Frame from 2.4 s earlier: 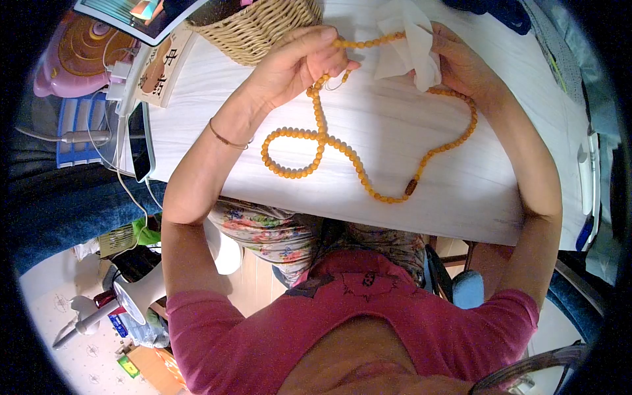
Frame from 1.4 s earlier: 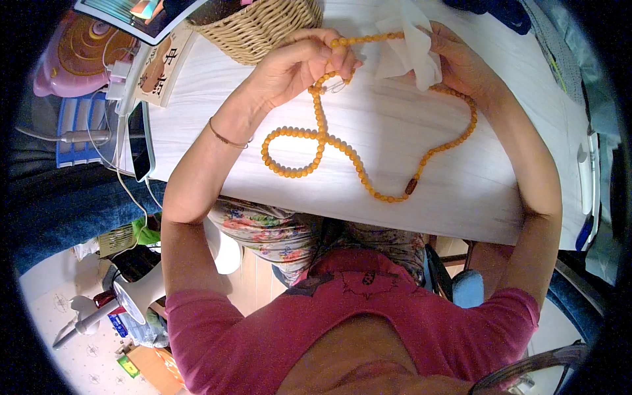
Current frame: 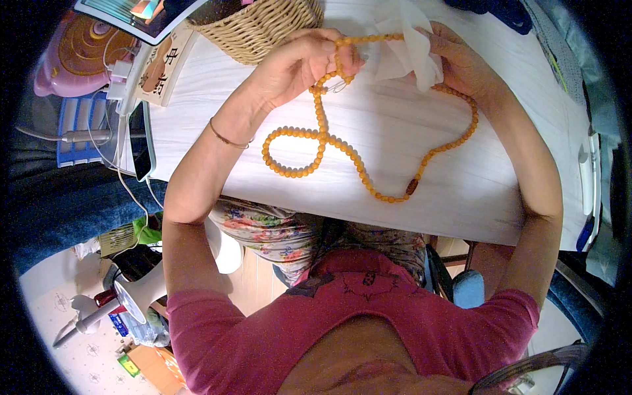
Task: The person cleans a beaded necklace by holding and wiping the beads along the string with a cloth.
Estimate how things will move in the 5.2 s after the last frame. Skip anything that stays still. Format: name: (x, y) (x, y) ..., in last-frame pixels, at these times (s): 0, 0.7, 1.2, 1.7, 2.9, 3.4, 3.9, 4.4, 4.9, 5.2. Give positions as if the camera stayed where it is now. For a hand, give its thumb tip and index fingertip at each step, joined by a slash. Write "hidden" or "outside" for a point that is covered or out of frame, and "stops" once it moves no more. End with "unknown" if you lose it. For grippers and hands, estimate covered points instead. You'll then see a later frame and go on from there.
left hand: (327, 44)/(344, 59) (330, 30)/(325, 65) (330, 45)/(343, 61) (319, 38)/(314, 59) (325, 41)/(350, 61) (321, 38)/(318, 60) (329, 28)/(326, 57) (324, 37)/(327, 53) (321, 26)/(302, 54) (326, 25)/(310, 57)

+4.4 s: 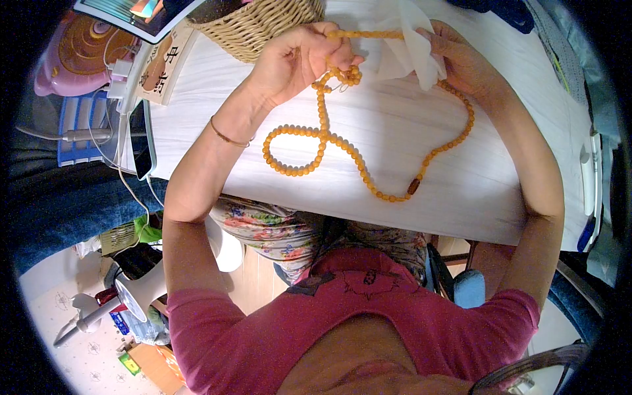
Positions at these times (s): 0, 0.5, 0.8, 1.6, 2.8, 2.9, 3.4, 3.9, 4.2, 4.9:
left hand: (324, 35)/(328, 51) (321, 24)/(303, 52) (327, 23)/(310, 55) (324, 43)/(333, 54) (328, 36)/(341, 47) (329, 41)/(339, 50) (326, 28)/(326, 53) (329, 36)/(343, 46) (324, 32)/(316, 51) (330, 30)/(348, 43)

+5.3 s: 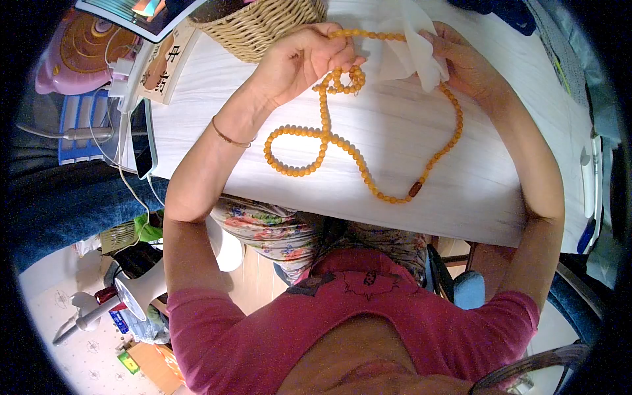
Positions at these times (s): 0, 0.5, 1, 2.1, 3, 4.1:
white wiping cloth: (419, 46) (419, 48) (419, 47) (420, 47) (431, 48) (433, 38)
left hand: (328, 37)/(329, 48) (327, 21)/(315, 52) (331, 38)/(343, 47) (329, 41)/(334, 49) (323, 23)/(331, 37) (324, 22)/(327, 39)
right hand: (421, 38)/(398, 32) (420, 39)/(397, 32) (422, 39)/(396, 33) (423, 42)/(405, 37) (422, 36)/(413, 30) (446, 18)/(417, 11)

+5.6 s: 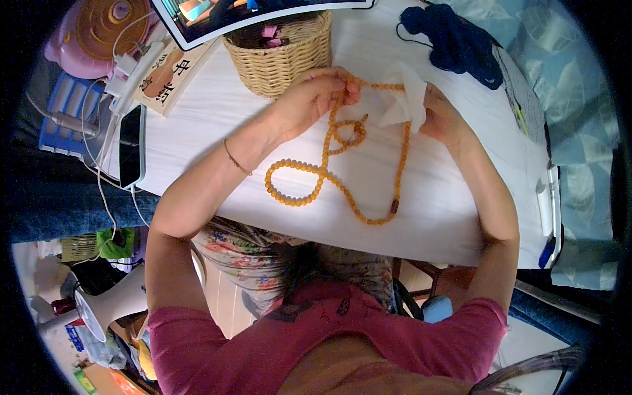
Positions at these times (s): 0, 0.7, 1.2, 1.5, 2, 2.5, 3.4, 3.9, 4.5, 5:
left hand: (342, 80)/(352, 85) (339, 70)/(336, 84) (334, 87)/(329, 92) (329, 71)/(325, 87) (340, 82)/(344, 86) (331, 78)/(329, 88) (328, 86)/(320, 94) (334, 68)/(314, 92) (337, 90)/(339, 93) (340, 69)/(332, 98)

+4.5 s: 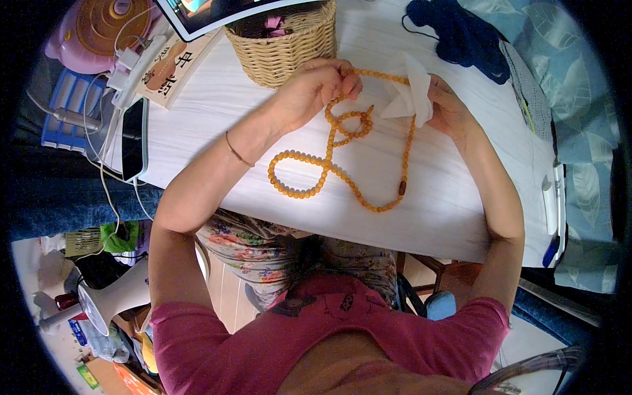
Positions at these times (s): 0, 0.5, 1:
left hand: (342, 79)/(344, 82) (345, 58)/(337, 87) (348, 91)/(352, 98)

